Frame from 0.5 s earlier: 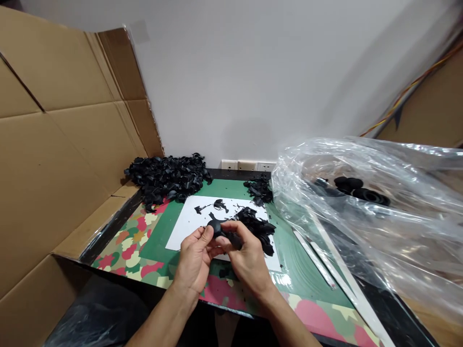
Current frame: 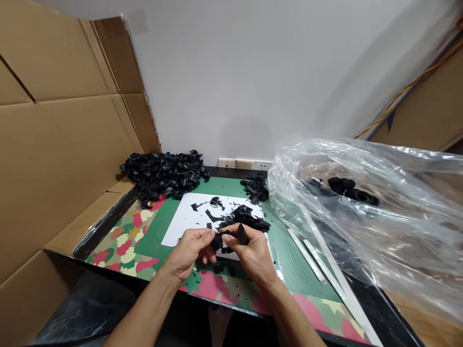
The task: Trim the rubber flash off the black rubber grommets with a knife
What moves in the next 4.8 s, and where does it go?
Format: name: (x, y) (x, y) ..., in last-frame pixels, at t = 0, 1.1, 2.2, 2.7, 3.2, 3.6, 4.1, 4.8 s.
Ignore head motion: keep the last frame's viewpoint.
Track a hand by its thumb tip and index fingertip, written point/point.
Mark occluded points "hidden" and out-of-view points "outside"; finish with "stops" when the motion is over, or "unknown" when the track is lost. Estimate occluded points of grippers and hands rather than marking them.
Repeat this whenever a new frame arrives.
black pen-style craft knife: (242, 234) (214, 220) (206, 245) (208, 232) (191, 231) (229, 193) (252, 189) (242, 235)
black ribbed rubber grommet: (217, 240) (212, 238) (198, 236) (173, 217) (175, 214) (188, 217) (195, 223) (219, 235)
left hand: (220, 230)/(219, 242) (220, 244)/(216, 244) (203, 230)/(198, 227) (171, 209)/(171, 210) (174, 206)/(174, 207) (187, 209)/(187, 210) (195, 215)/(197, 215) (222, 243)/(219, 227)
right hand: (223, 235)/(221, 235) (223, 222)/(221, 221) (214, 238)/(204, 238) (211, 232)/(207, 227) (197, 226)/(193, 228) (229, 196)/(230, 190) (250, 191)/(251, 197) (226, 232)/(226, 243)

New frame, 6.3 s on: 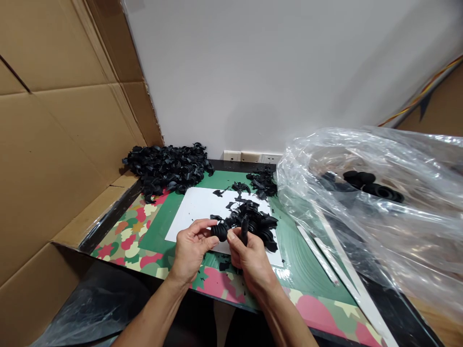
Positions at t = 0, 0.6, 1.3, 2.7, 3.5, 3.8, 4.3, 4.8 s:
black pen-style craft knife: (245, 230) (236, 237) (244, 231) (255, 227) (242, 233) (241, 233) (213, 240) (261, 227)
black ribbed rubber grommet: (220, 231) (214, 227) (220, 232) (207, 226) (205, 229) (206, 228) (210, 228) (213, 226)
left hand: (220, 238)/(218, 223) (216, 222)/(213, 225) (224, 241)/(223, 225) (206, 223)/(211, 221) (206, 225)/(213, 219) (205, 224)/(211, 223) (211, 226)/(214, 225) (210, 220)/(216, 230)
right hand: (226, 228)/(231, 238) (216, 237)/(219, 234) (225, 229)/(229, 237) (236, 224)/(233, 231) (220, 232)/(221, 238) (219, 233)/(221, 241) (215, 240)/(208, 242) (242, 222)/(242, 231)

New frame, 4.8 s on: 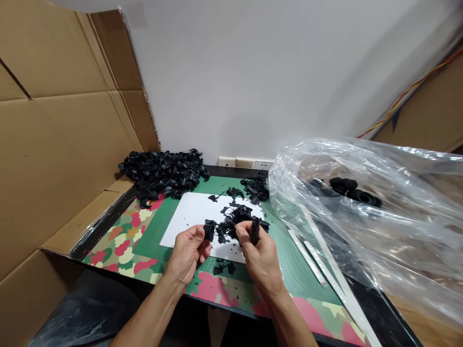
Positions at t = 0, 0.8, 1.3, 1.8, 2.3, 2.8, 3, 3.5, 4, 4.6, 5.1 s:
black pen-style craft knife: (255, 231) (292, 217) (316, 208) (256, 234) (253, 224) (248, 224) (250, 225) (227, 240) (235, 233) (257, 219) (258, 228)
black ribbed rubber grommet: hidden hidden hidden hidden (242, 221) (225, 223) (223, 220) (223, 225) (223, 222) (219, 220) (216, 219)
left hand: (207, 224)/(212, 234) (222, 214)/(219, 212) (245, 231)/(255, 230) (217, 215)/(221, 213) (215, 212)/(220, 207) (227, 216)/(222, 223) (222, 212)/(218, 221) (231, 220)/(222, 227) (229, 216)/(220, 225) (221, 216)/(219, 220) (213, 214)/(214, 223)

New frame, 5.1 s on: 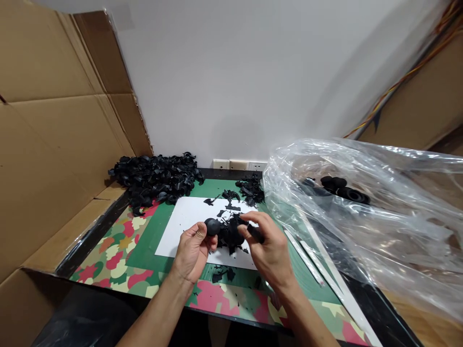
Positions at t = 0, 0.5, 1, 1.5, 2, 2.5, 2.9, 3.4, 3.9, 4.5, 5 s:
black pen-style craft knife: (255, 233) (239, 244) (223, 253) (217, 248) (242, 233) (234, 251) (238, 242) (242, 237) (245, 233) (247, 231) (250, 236)
black ribbed rubber grommet: (212, 227) (220, 232) (219, 238) (217, 236) (215, 236) (217, 236) (219, 236) (222, 238) (221, 236) (221, 233) (221, 238)
left hand: (209, 222)/(210, 230) (218, 224)/(218, 232) (224, 230)/(216, 229) (222, 242)/(216, 239) (214, 230)/(211, 229) (214, 228)/(213, 227) (216, 230)/(215, 228) (221, 232)/(219, 226) (231, 249)/(224, 226) (227, 241)/(213, 228) (221, 238)/(221, 230)
right hand: (243, 226)/(240, 220) (234, 233)/(227, 235) (229, 234)/(225, 241) (234, 231)/(229, 234) (242, 231)/(236, 230) (234, 238)/(225, 240) (233, 235)/(226, 234) (227, 235)/(227, 243) (229, 233)/(228, 239) (229, 229)/(228, 235) (234, 234)/(230, 234)

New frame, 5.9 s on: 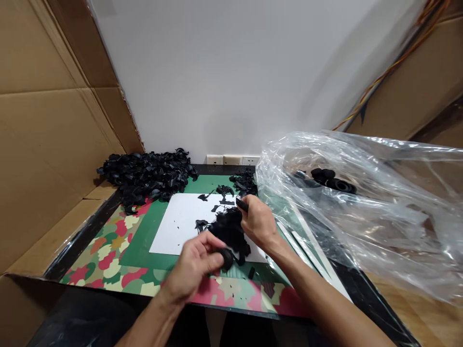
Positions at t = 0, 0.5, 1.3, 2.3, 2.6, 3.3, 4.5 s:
black pen-style craft knife: (242, 204) (245, 230) (252, 225) (244, 238) (237, 240) (235, 240) (256, 243)
black ribbed rubber grommet: (225, 258) (212, 241) (213, 246) (213, 242) (212, 242) (210, 240) (211, 244)
left hand: (230, 258)/(221, 251) (213, 238)/(211, 232) (217, 245)/(216, 240) (222, 252)/(216, 234) (220, 251)/(214, 232) (216, 242)/(207, 233) (219, 253)/(215, 239)
right hand: (241, 211)/(236, 210) (231, 224)/(225, 228) (247, 225)/(244, 227) (234, 231)/(231, 248) (219, 238)/(222, 248) (218, 236)/(220, 247) (229, 243)/(224, 240)

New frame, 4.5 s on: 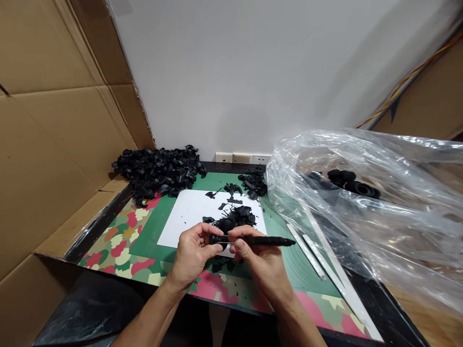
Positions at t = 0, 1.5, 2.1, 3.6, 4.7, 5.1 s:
black pen-style craft knife: (262, 241) (284, 243) (271, 249) (271, 255) (272, 243) (277, 235)
black ribbed rubber grommet: (216, 239) (216, 244) (219, 245) (220, 250) (215, 238) (213, 233)
left hand: (224, 248)/(221, 234) (222, 251)/(221, 238) (224, 253)/(223, 239) (226, 257)/(225, 245) (219, 243)/(217, 232) (220, 242)/(216, 226)
right hand: (234, 239)/(230, 236) (253, 233)/(250, 231) (242, 245)/(239, 244) (241, 250)/(238, 250) (248, 240)/(243, 239) (251, 235)/(247, 242)

